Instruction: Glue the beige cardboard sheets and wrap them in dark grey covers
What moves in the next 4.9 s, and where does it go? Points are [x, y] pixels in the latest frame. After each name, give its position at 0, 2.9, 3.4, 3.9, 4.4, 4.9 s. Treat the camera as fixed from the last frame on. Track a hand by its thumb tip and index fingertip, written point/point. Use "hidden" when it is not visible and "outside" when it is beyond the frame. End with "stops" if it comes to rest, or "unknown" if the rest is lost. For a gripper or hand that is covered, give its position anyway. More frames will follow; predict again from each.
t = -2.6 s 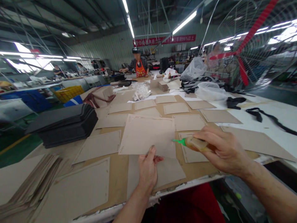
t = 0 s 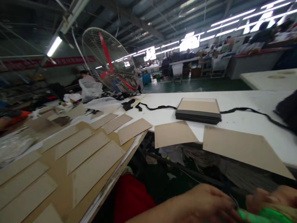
beige cardboard sheet: [49, 216] hidden outside outside outside outside

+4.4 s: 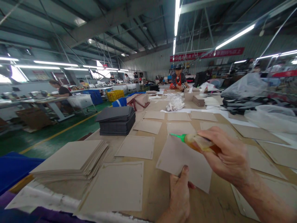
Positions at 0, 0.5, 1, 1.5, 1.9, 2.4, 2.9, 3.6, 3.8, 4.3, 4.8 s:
glue bottle with green nozzle: [197, 142] [195, 151] [204, 141] [214, 138] [230, 147] [255, 157] [258, 165] [256, 193] [255, 201] [258, 197] [264, 216]
beige cardboard sheet: [185, 160] [184, 160] [187, 161] [190, 160] [186, 157] [185, 154] [183, 154] stops
left hand: [187, 164]/[185, 166] [188, 165]/[186, 164] [190, 166]/[188, 166] [193, 167]/[189, 169] [192, 165]/[185, 163] [192, 165]/[184, 163] [190, 164]/[183, 162] [189, 164]/[181, 161] stops
right hand: [203, 141]/[197, 134] [201, 148]/[194, 141] [207, 142]/[201, 135] [219, 140]/[214, 135] [233, 147]/[226, 141] [250, 155]/[248, 149] [256, 165]/[252, 159] [266, 190]/[251, 178] [268, 207]/[250, 191] [272, 207]/[254, 188] [275, 222]/[253, 201]

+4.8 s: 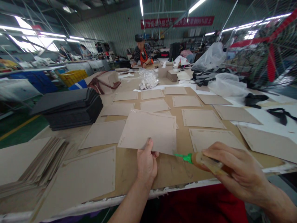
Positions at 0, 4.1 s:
beige cardboard sheet: [149, 131] [177, 142]
left hand: [155, 138]/[150, 137] [180, 159]/[175, 153]
right hand: [214, 163]/[202, 154] [190, 172]/[182, 168]

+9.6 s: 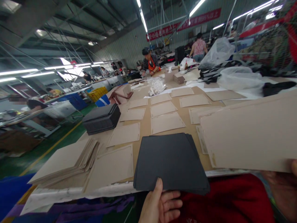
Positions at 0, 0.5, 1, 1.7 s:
beige cardboard sheet: hidden hidden [185, 131] [168, 143]
left hand: [160, 177]/[172, 186] [152, 195]/[157, 214] [128, 154]/[132, 154] [143, 145]/[142, 149]

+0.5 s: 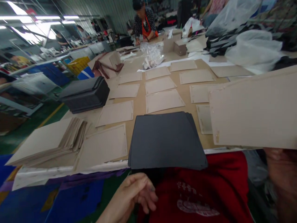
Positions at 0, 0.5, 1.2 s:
beige cardboard sheet: hidden [191, 108] [167, 122]
left hand: [146, 174]/[152, 188] [115, 137]/[121, 136] [136, 125]/[135, 130]

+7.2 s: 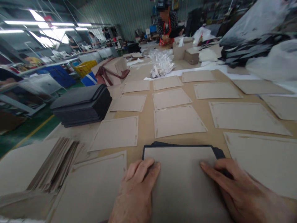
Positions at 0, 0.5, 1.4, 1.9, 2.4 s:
beige cardboard sheet: [183, 185] [191, 187] [195, 198] [204, 218] [206, 217]
dark grey cover sheets: [185, 183] [194, 195] [199, 209] outside outside
left hand: [144, 181]/[159, 165] [161, 180]/[159, 165] [157, 180]/[140, 158] [146, 201]/[139, 176] [146, 206]/[147, 185]

